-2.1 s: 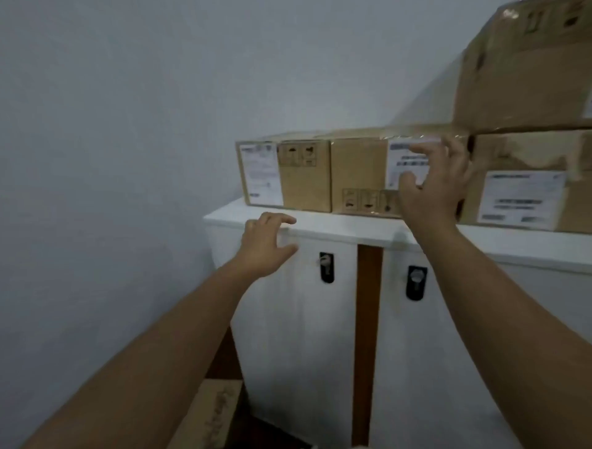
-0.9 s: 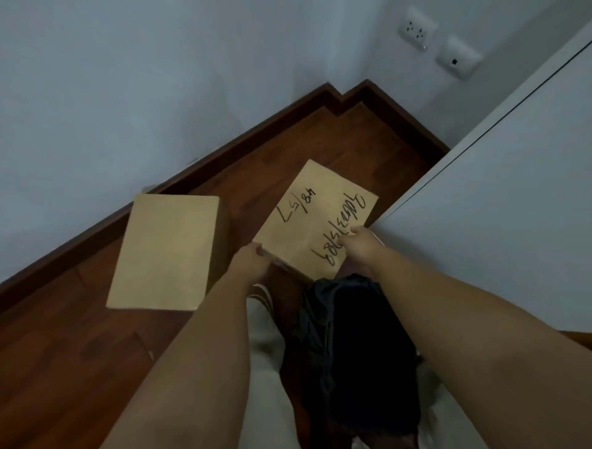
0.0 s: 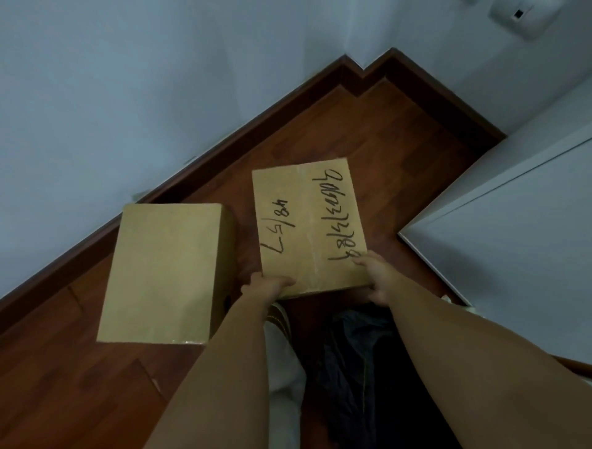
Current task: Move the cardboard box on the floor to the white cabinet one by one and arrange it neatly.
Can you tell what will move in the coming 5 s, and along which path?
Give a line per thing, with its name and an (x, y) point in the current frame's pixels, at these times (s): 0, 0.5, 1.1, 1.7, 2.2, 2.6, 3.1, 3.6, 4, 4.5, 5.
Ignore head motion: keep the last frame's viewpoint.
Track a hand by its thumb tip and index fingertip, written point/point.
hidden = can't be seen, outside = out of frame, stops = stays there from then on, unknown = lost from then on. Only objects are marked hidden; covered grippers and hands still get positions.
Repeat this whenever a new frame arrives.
cardboard box with black handwriting: (310, 227) (298, 188) hidden hidden hidden hidden hidden hidden hidden hidden hidden
left hand: (294, 276)/(261, 276) (262, 191)/(221, 181) unknown
right hand: (349, 258)/(358, 254) (354, 203)/(364, 196) unknown

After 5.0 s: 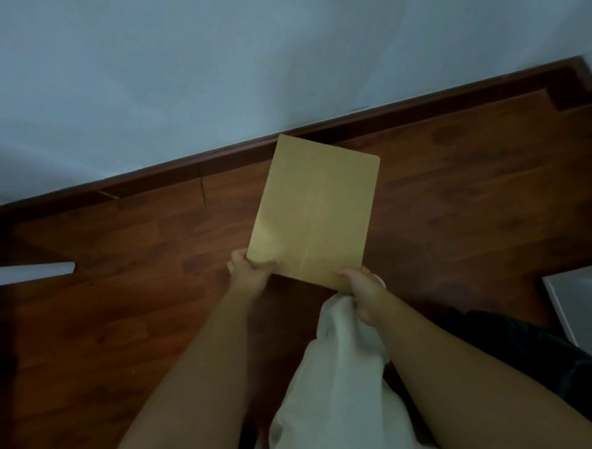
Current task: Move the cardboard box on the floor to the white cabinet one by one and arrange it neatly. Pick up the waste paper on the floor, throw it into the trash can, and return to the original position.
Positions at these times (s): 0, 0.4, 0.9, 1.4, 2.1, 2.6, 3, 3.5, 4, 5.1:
plain-topped cardboard box with white labels: (314, 213) (337, 209) hidden hidden hidden hidden hidden hidden hidden hidden
left hand: (281, 262)/(254, 253) (307, 211)/(269, 208) unknown
right hand: (336, 270)/(346, 267) (400, 234)/(414, 222) unknown

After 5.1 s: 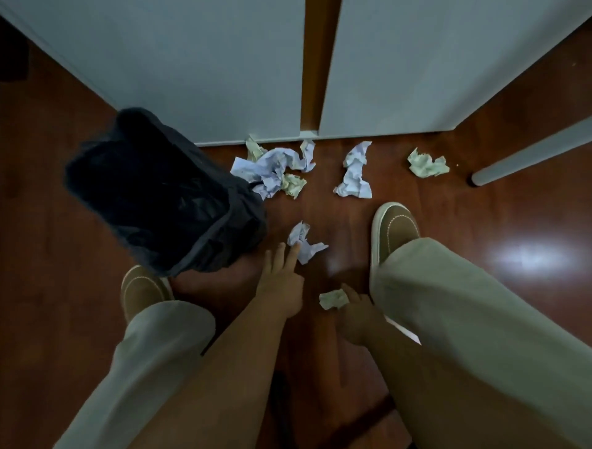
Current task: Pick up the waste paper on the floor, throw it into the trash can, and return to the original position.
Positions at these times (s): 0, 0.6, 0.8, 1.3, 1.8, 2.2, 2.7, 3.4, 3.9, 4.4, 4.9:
trash can with black liner: (166, 194) (166, 194) (166, 194) (166, 194) (140, 181) (140, 170) stops
crumpled white paper: (305, 243) (308, 232) (311, 179) (171, 214) (155, 188) (155, 188) (155, 188) (155, 188) hidden hidden hidden
crumpled pale yellow paper: (334, 299) (335, 291) (326, 254) (184, 197) (167, 166) (167, 166) (167, 166) (167, 166) hidden hidden hidden
crumpled white paper: (252, 173) (252, 173) (252, 173) (252, 173) (252, 173) (252, 173) (257, 164) (290, 172) (66, 133) (115, 156) (115, 156)
crumpled white paper: (354, 172) (354, 172) (354, 172) (354, 172) (354, 172) (354, 172) (355, 160) (342, 152) (122, 137) (151, 152) (151, 152)
left hand: (300, 292)/(301, 284) (315, 278)/(303, 243) (323, 252)/(305, 205) (184, 258)/(156, 215) (180, 246)/(152, 213) (256, 209)/(253, 166) (279, 207)/(277, 171) (280, 185)/(278, 184) (32, 148)/(33, 136) (108, 191)/(98, 173) (268, 159)/(273, 140)
right hand: (334, 317)/(338, 296) (339, 294)/(337, 288) (328, 260)/(326, 255) (200, 205)/(182, 188) (203, 185)/(200, 156) (318, 182)/(320, 172) (334, 183)/(351, 147) (343, 189)/(329, 165) (129, 174)/(86, 126) (179, 173)/(195, 151) (290, 174)/(299, 152)

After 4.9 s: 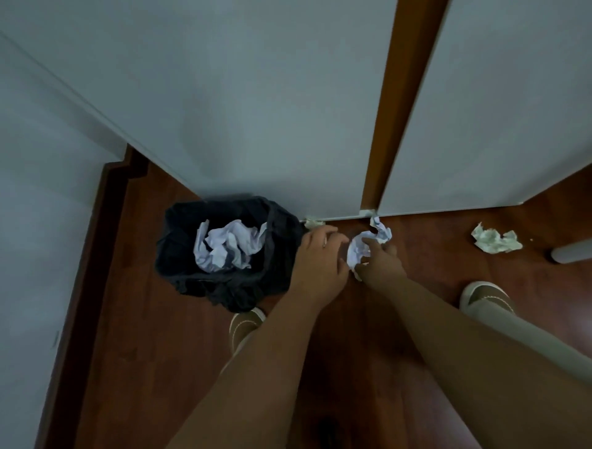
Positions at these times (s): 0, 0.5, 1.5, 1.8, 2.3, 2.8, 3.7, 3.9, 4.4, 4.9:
trash can with black liner: (229, 252) (229, 252) (229, 252) (229, 252) (229, 252) (229, 252) (229, 252) (229, 252) (229, 252) (255, 252)
crumpled pale yellow paper: (314, 224) (317, 227) (281, 181) (192, 224) (201, 254) (201, 254) (201, 254) (201, 254) hidden hidden
crumpled white paper: (367, 242) (368, 239) (342, 198) (218, 235) (250, 245) stops
crumpled pale yellow paper: (362, 270) (362, 270) (362, 270) (362, 270) (362, 270) (379, 269) (375, 290) (354, 244) (192, 247) (244, 246)
crumpled pale yellow paper: (496, 240) (496, 240) (496, 240) (496, 240) (496, 240) (496, 240) (420, 309) (402, 244) (230, 213) (248, 215)
left hand: (340, 259)/(343, 240) (332, 246)/(332, 226) (301, 235)/(288, 191) (189, 252)/(179, 229) (353, 260)/(359, 233) (391, 291)/(397, 264) (384, 296)/(380, 292) (363, 253)/(363, 241) (202, 247)/(187, 207) (212, 265)/(211, 263)
right hand: (356, 262)/(363, 240) (358, 265)/(364, 236) (354, 217)/(356, 212) (233, 241)/(236, 232) (415, 268)/(417, 260) (501, 260)/(502, 241) (420, 315)/(429, 313) (398, 246)/(410, 245) (218, 231)/(223, 198) (294, 252)/(289, 239)

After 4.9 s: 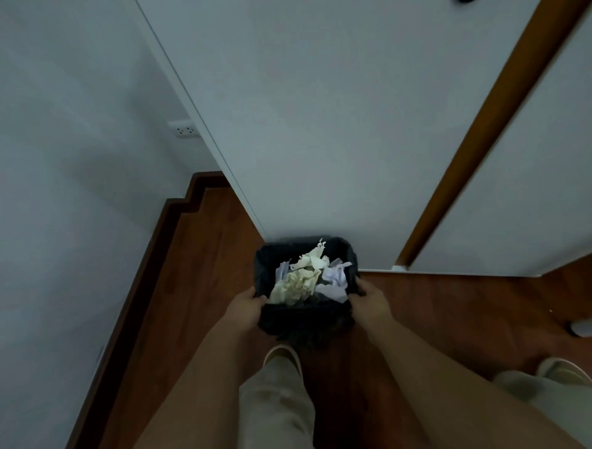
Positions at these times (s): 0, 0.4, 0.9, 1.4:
trash can with black liner: (305, 292) (403, 301) (544, 306) (591, 289)
left hand: (269, 299)/(263, 297) (361, 311)/(352, 297) (517, 322)/(494, 294) (568, 301)/(536, 270)
right hand: (350, 296)/(344, 284) (474, 316)/(469, 303) outside outside

